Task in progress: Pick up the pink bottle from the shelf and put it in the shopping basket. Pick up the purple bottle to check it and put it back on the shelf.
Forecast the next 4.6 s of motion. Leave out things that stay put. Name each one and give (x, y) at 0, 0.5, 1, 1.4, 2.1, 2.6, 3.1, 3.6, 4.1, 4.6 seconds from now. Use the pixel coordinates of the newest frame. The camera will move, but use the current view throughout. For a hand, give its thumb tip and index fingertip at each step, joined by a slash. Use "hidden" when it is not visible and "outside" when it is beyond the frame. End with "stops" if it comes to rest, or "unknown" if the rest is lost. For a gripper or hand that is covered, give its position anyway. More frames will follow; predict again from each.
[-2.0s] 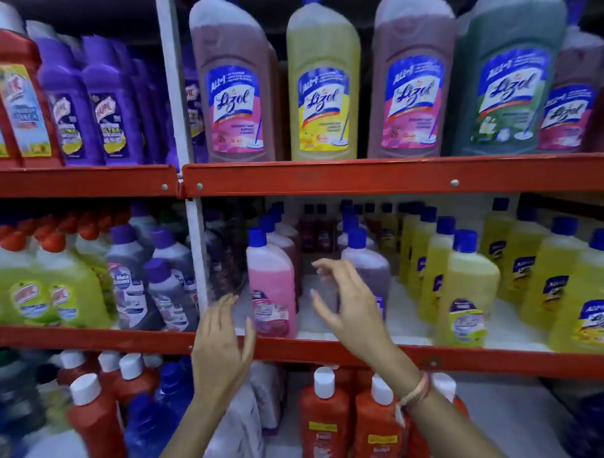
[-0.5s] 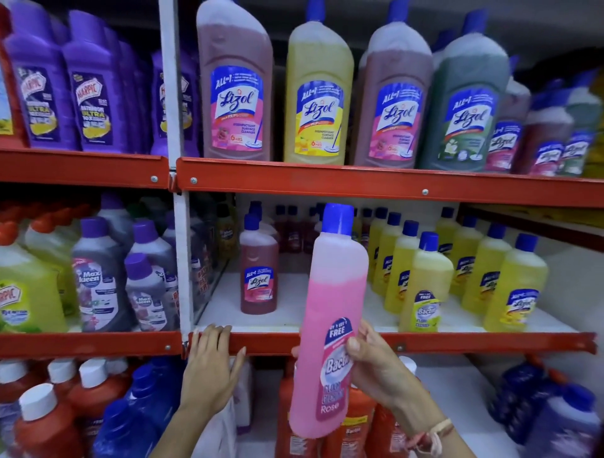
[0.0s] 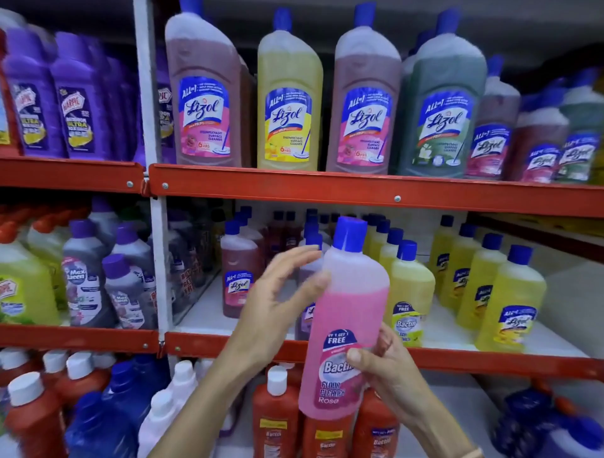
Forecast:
pink Bactin floor cleaner bottle: (343, 323) (374, 391) outside outside outside hidden hidden hidden hidden hidden
purple Lizol bottle: (308, 291) (308, 291) (308, 291) (308, 291) (308, 291) (308, 291) (316, 288) (302, 268) (337, 272) (333, 273)
left hand: (331, 276)/(329, 252) (376, 379)/(367, 340) outside outside outside (273, 344)/(271, 328) (268, 348)/(264, 329) (269, 352)/(265, 325) stops
right hand: (342, 370)/(332, 321) (371, 427)/(360, 371) outside outside outside (326, 323)/(357, 292) (299, 306)/(320, 288) (314, 296)/(327, 262) (329, 292)/(327, 274) (322, 293)/(325, 273)

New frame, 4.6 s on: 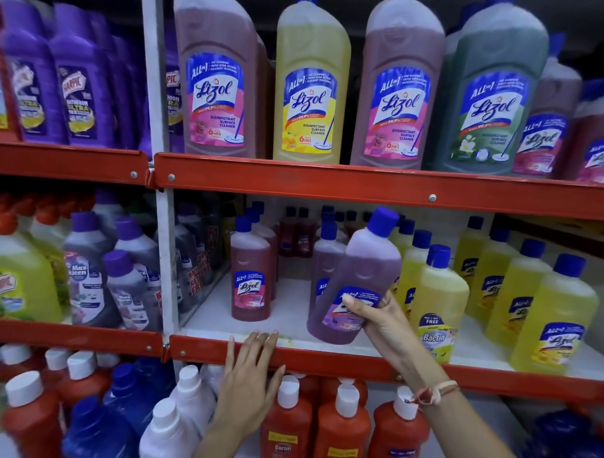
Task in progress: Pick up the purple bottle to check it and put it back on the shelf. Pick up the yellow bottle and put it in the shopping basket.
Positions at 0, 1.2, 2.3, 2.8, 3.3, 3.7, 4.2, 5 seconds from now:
purple Lizol bottle: (355, 280) (329, 298) stops
yellow Bactin floor cleaner bottle: (436, 307) (436, 307) (451, 280) (503, 318) (515, 353) (499, 352) (470, 445) outside
left hand: (282, 367)/(276, 335) (305, 365)/(299, 337) (398, 385)/(384, 352) (398, 389)/(382, 358) (416, 391)/(387, 354) (527, 315)/(497, 287) (485, 443)/(464, 388) outside
right hand: (344, 304)/(344, 279) (356, 315)/(369, 290) (437, 308)/(467, 282) (516, 344)/(477, 303) (544, 380)/(469, 327) (487, 385)/(472, 336) (479, 456)/(457, 406) outside

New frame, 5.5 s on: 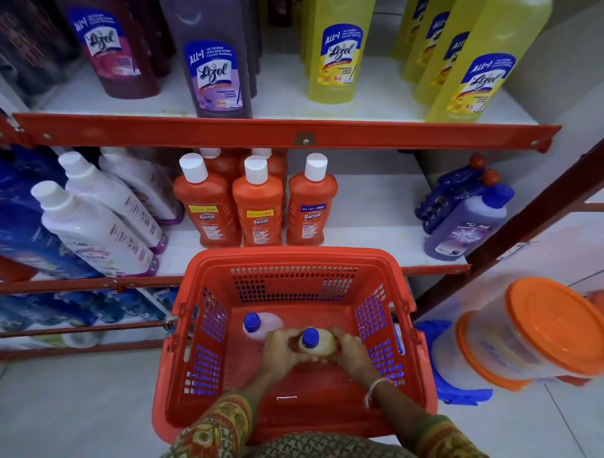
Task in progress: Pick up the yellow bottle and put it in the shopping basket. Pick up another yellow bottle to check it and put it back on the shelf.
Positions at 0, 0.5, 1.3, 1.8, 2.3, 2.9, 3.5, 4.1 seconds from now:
yellow Lizol bottle: (493, 55) (493, 55) (493, 55) (489, 54) (473, 15) outside outside (494, 47)
left hand: (320, 364)/(310, 334) (285, 355)/(303, 324) (331, 111)/(332, 80) (331, 133)/(317, 106) (330, 140)/(320, 109) (329, 140)/(316, 117) (330, 138)/(318, 119) (329, 141)/(320, 112)
right hand: (321, 361)/(326, 336) (333, 353)/(320, 329) (437, 91)/(457, 66) (467, 71)/(490, 55) (443, 43)/(510, 2) (461, 17)/outside (516, 15)/outside (476, 64)/(490, 42)

